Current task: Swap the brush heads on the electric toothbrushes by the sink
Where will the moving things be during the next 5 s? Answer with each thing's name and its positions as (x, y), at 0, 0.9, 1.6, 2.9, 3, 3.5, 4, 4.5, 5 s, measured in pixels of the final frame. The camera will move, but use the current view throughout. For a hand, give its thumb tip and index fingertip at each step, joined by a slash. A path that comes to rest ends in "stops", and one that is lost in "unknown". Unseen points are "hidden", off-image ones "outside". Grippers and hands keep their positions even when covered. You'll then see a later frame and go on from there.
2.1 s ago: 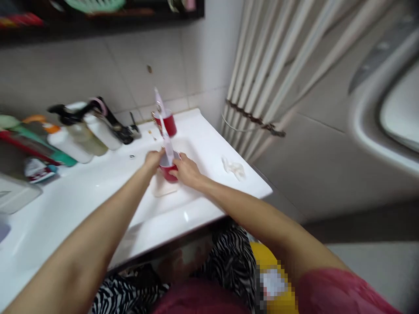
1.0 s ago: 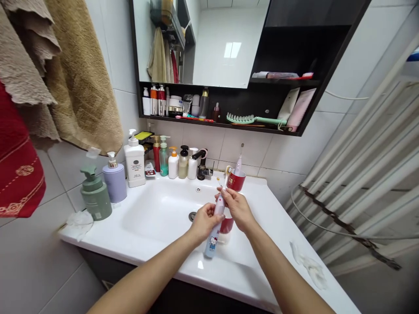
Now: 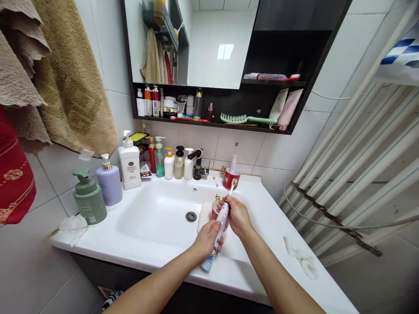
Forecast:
Hello Kitty electric toothbrush handle: (216, 235) (207, 216) (213, 244) (221, 257) (222, 254) (230, 201) (229, 201) (258, 177) (256, 172)
red cup with gold ornament: (219, 212) (219, 212) (219, 212) (219, 212) (219, 212) (219, 212) (227, 214) (254, 191) (253, 186)
white brush head with pale bristles: (231, 190) (212, 179) stops
white brush head with yellow bristles: (215, 181) hidden (236, 189) (236, 191) (237, 190) (248, 165) (235, 177) (265, 157) (261, 155)
left hand: (221, 221)/(224, 231) (205, 199)/(213, 209) (214, 221)/(223, 234) (218, 225)/(233, 241) (219, 224)/(233, 240) (225, 197)/(229, 203) (226, 218)/(230, 218) (253, 190)/(257, 190) (250, 180)/(250, 174)
right hand: (226, 195)/(225, 199) (211, 179)/(212, 180) (230, 192)/(231, 196) (232, 201)/(229, 210) (233, 199)/(228, 209) (236, 185)/(231, 187) (230, 193)/(227, 193) (259, 170)/(255, 173) (257, 167)/(254, 167)

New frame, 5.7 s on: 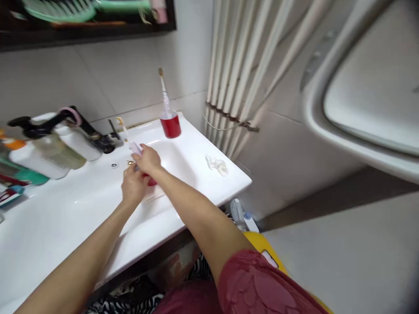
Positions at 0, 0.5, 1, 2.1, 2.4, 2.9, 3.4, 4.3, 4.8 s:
pink and blue electric toothbrush handle: (137, 152) (139, 168) (143, 191) (121, 225) (127, 226) (134, 222) (130, 218) (117, 196) (117, 195)
white brush head with gray bristles: (123, 129) (121, 130) (118, 130) (79, 155) (86, 157) (101, 156) (108, 151) (130, 137) (127, 139)

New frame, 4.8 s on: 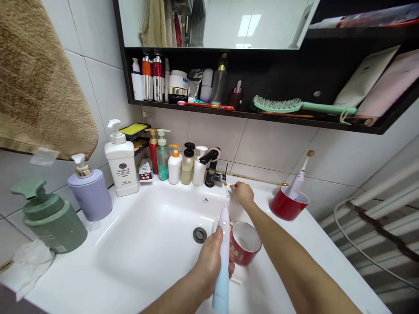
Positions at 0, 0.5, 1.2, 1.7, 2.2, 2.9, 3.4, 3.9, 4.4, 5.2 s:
pink and blue electric toothbrush handle: (223, 260) (233, 293) outside outside outside (263, 233) (269, 187) (265, 174) stops
red cup with gold ornament: (244, 243) (244, 243) (244, 243) (244, 243) (244, 243) (248, 252) (261, 200) (263, 193) (260, 196) (260, 196)
white brush head with pale bristles: (227, 190) (256, 208) (304, 273) (309, 288) (302, 281) (294, 189) (285, 160) (272, 151) stops
left hand: (219, 225)/(231, 242) (235, 253)/(245, 276) outside outside outside (249, 263)/(247, 248) (264, 208)/(260, 202) (267, 194)/(262, 186) (272, 194)/(260, 173) (340, 171)/(406, 270)
right hand: (231, 190)/(231, 191) (249, 210)/(245, 212) (294, 281)/(293, 293) (287, 292)/(285, 308) (284, 285)/(278, 302) (280, 206)/(272, 202) (277, 174)/(269, 176) (268, 167)/(263, 165) (292, 195)/(297, 178) unknown

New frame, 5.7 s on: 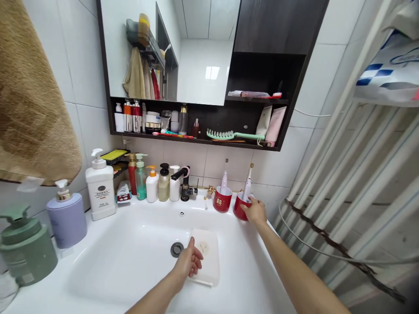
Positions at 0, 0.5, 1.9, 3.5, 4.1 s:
Hello Kitty electric toothbrush handle: (247, 190) (244, 218) (184, 305) (186, 269) (189, 267)
red cup with gold ornament: (243, 207) (233, 239) (204, 254) stops
white brush head with yellow bristles: (251, 171) (254, 190) (203, 219) (201, 205) (198, 201)
left hand: (193, 236)/(202, 260) (206, 236)/(207, 239) (201, 282)/(201, 273) (184, 236)/(196, 247) (186, 238)/(198, 252)
right hand: (243, 203)/(248, 200) (236, 243)/(238, 238) (199, 238)/(193, 238) (201, 207)/(203, 208) (203, 209)/(202, 209)

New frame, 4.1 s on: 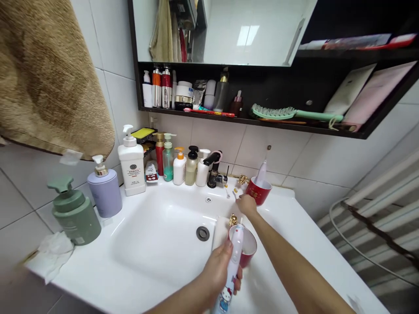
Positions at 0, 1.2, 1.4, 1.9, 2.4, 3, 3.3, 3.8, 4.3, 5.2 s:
Hello Kitty electric toothbrush handle: (230, 269) outside outside outside (263, 298) (268, 236) (310, 204) (298, 189) stops
pink and blue electric toothbrush handle: (261, 174) (261, 174) (261, 174) (261, 174) (261, 174) (261, 174) (261, 174) (261, 174) (258, 194) (249, 246)
red cup with gold ornament: (244, 246) (244, 246) (244, 246) (244, 246) (244, 246) (259, 251) (301, 226) (293, 210) (289, 206) (289, 206)
red cup with gold ornament: (258, 191) (258, 191) (258, 191) (258, 191) (258, 191) (258, 191) (258, 191) (258, 191) (254, 212) (242, 246)
white brush head with pale bristles: (267, 154) (267, 154) (267, 154) (267, 154) (267, 154) (267, 154) (267, 154) (267, 154) (266, 168) (264, 184)
white brush head with gray bristles: (236, 194) (304, 250) (299, 246) (292, 242) (295, 204) (280, 199) (322, 172) (305, 165) stops
left hand: (228, 237)/(240, 254) outside outside (264, 306)/outside (260, 249)/(269, 259) (264, 261)/(261, 253) (307, 233)/(302, 226) (296, 207)/(295, 197) (259, 222)/(259, 217) (250, 245)/(256, 251)
right hand: (236, 201)/(236, 201) (287, 264)/(286, 278) (286, 264)/(282, 281) (281, 261)/(278, 277) (285, 246)/(269, 240) (272, 219)/(264, 217) (310, 192)/(302, 194) (299, 182)/(292, 182) (278, 192)/(278, 184) (267, 232)/(257, 223)

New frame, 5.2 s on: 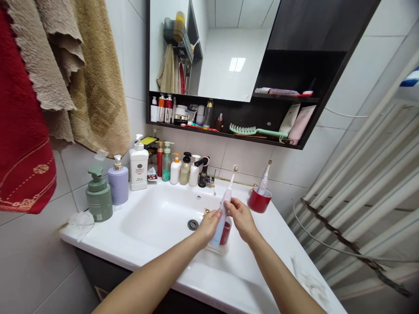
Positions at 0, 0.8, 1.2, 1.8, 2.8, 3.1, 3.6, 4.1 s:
pink and blue electric toothbrush handle: (222, 218) (216, 239) (215, 235) (216, 243) (206, 223) (208, 224) (205, 225) (216, 254)
white brush head with pale bristles: (233, 176) (229, 188) (229, 187) (229, 190) (223, 189) (218, 189) (216, 185) (217, 189)
white brush head with yellow bristles: (214, 189) (214, 189) (214, 189) (214, 189) (214, 189) (214, 189) (214, 189) (238, 193)
left hand: (218, 210)/(224, 217) (217, 224)/(222, 236) (216, 222)/(220, 234) (215, 224)/(220, 238) (206, 207)/(210, 220) (206, 208)/(210, 222) (206, 209)/(210, 222) (217, 236)/(221, 253)
right hand: (227, 199)/(224, 198) (224, 195)/(222, 199) (225, 194)/(223, 197) (225, 195)/(224, 199) (222, 192)/(225, 193) (219, 190)/(219, 191) (214, 193)/(213, 192) (232, 197)/(232, 202)

